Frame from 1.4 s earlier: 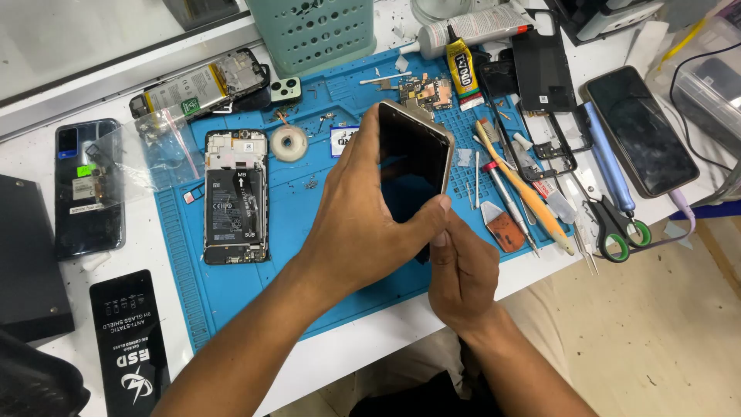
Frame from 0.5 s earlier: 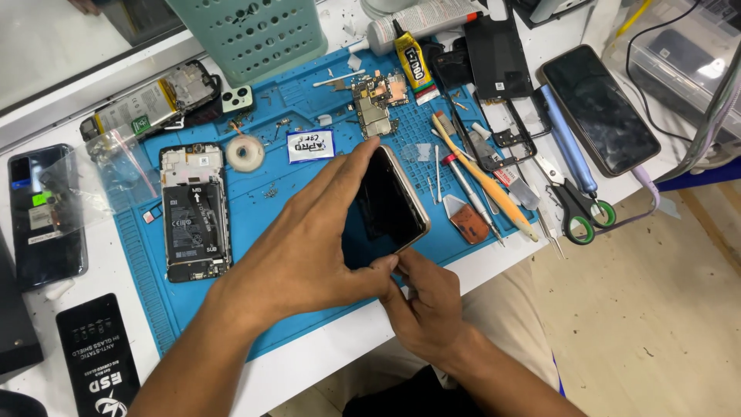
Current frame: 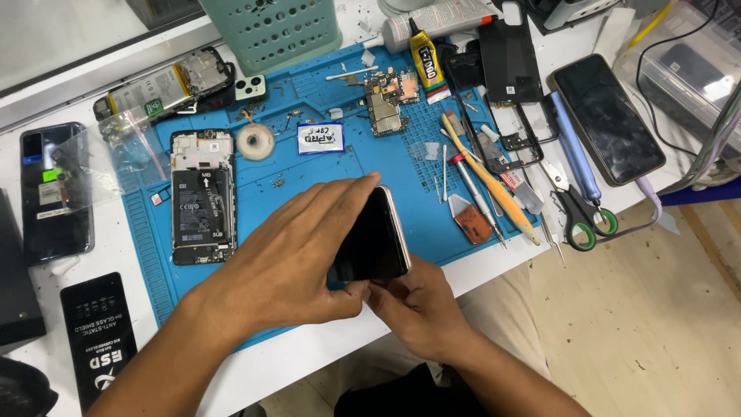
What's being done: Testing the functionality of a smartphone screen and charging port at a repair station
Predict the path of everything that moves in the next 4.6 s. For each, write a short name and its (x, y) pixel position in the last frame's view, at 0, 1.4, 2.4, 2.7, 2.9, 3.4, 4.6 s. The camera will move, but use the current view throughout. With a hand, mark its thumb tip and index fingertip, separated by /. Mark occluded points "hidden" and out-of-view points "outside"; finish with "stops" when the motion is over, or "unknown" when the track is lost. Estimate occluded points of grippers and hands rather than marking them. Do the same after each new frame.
gold-edged smartphone: (370, 237) (348, 246) (329, 248) (329, 249) (329, 250) (325, 251) (309, 254)
thin clear plastic pry card: (427, 151) (427, 151) (427, 151) (413, 149) (413, 148) hidden hidden
left hand: (361, 288)/(376, 177) (344, 284)/(344, 189) (330, 286)/(320, 190) (330, 285)/(322, 190) (330, 285)/(321, 190) (330, 277)/(318, 185) (315, 299)/(303, 191)
right hand: (364, 286)/(368, 297) (462, 170)/(454, 151) (435, 160)/(437, 143) (434, 156)/(434, 148) (435, 161)/(431, 144) (437, 147)/(426, 138) (460, 132)/(470, 128)

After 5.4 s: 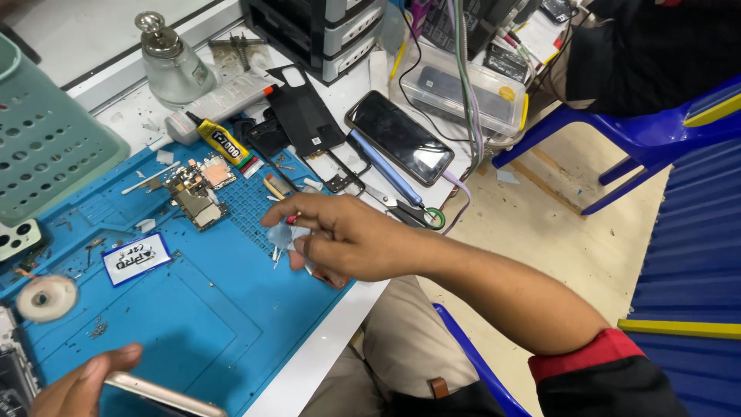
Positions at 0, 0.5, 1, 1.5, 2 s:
gold-edged smartphone: (160, 400) (148, 398) (137, 396) (159, 389) (168, 384)
thin clear plastic pry card: (282, 236) hidden hidden hidden (287, 208)
right hand: (309, 243)/(265, 225) (301, 250)/(282, 244) (298, 248)/(303, 244) (300, 231)/(309, 226) (309, 219)/(320, 218)

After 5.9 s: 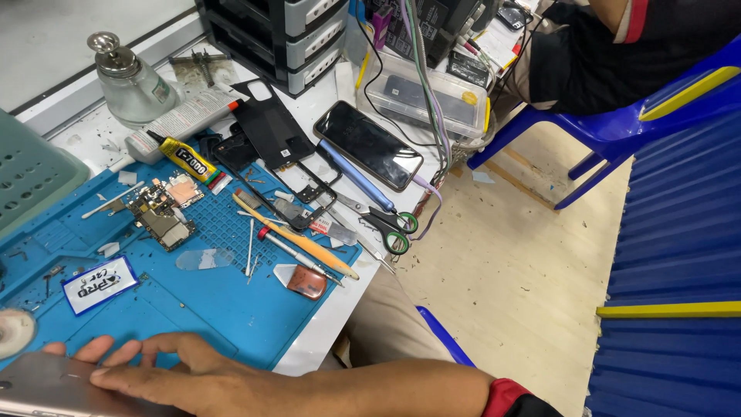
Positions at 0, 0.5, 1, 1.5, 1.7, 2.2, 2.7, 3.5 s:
gold-edged smartphone: (75, 390) (147, 349) (260, 268) (318, 241) (316, 242) (321, 250) (316, 268) (192, 374)
left hand: outside (104, 392)/(97, 325) (117, 386)/(84, 334) (146, 375)/(117, 334) (148, 375)/(120, 335) (145, 378)/(119, 340) (160, 372)/(154, 344) unknown
right hand: (108, 367)/(122, 369) (189, 386)/(142, 343) (300, 278)/(242, 264) (340, 289)/(310, 252) (339, 289)/(306, 254) (349, 270)/(308, 248) (338, 286)/(306, 270) (259, 370)/(255, 390)

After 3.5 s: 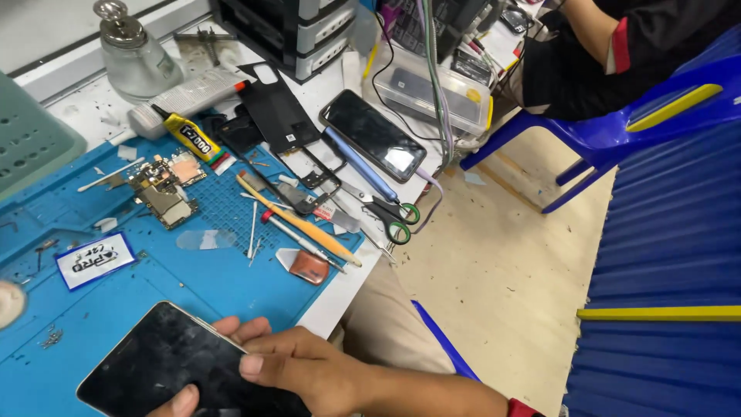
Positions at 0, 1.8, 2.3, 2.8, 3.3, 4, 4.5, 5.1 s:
gold-edged smartphone: (185, 371) (180, 366) (188, 375) (227, 384) (235, 361) (275, 321) (349, 274) (206, 342)
right hand: (255, 367)/(250, 388) (241, 354)/(265, 381) (244, 353)/(226, 348) (259, 346)/(249, 376) (269, 334)/(264, 363) (308, 290)/(275, 287) (366, 249)/(343, 249) (235, 392)/(183, 340)

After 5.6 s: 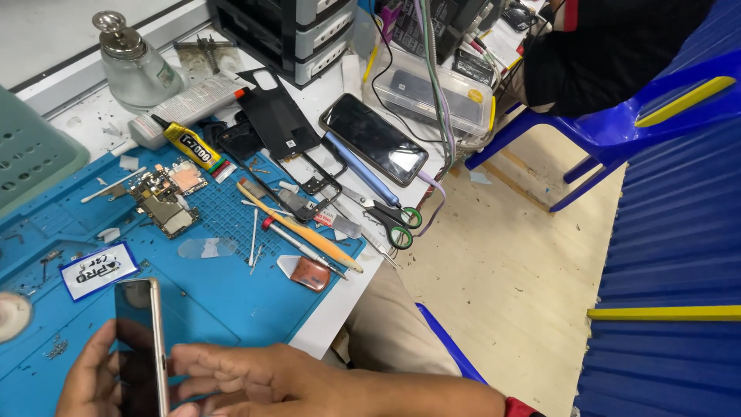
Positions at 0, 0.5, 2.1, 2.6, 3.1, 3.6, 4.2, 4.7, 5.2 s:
gold-edged smartphone: (141, 350) (139, 349) (322, 171) (317, 171) stops
left hand: (198, 402)/(114, 323) (180, 401)/(84, 327) unknown
right hand: (222, 416)/(175, 353) outside/(165, 345) (334, 181)/(339, 166) (329, 185)/(338, 162) (316, 195)/(342, 148) (302, 212)/(340, 154) (298, 212)/(338, 159) (302, 209)/(343, 163) (302, 212)/(345, 164)

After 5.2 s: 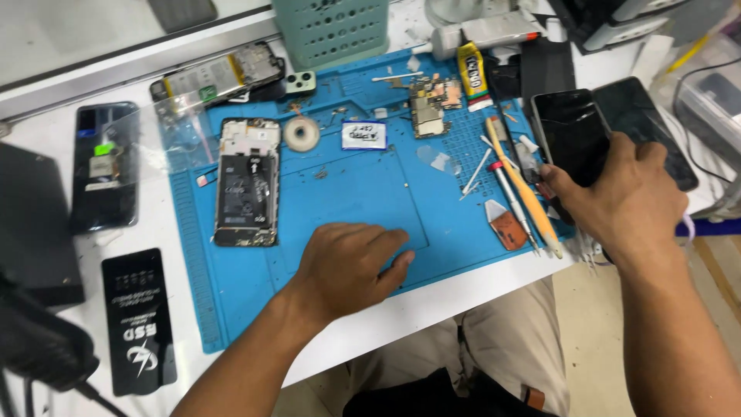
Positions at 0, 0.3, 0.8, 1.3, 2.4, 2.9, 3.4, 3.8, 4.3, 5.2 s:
gold-edged smartphone: (574, 139) (572, 139) (572, 126) (583, 132) (556, 162) (654, 217) (584, 234) (547, 200) (548, 200) (558, 222)
black smartphone: hidden hidden hidden hidden outside outside (632, 183) (554, 135) stops
left hand: (405, 252)/(399, 245) (318, 181)/(302, 163) unknown
right hand: (544, 169)/(610, 146) (541, 167)/(610, 141) (544, 167)/(615, 135) (553, 168)/(605, 158) outside outside outside (635, 234)/(607, 221) (611, 218)/(579, 219) (583, 240)/(578, 237)

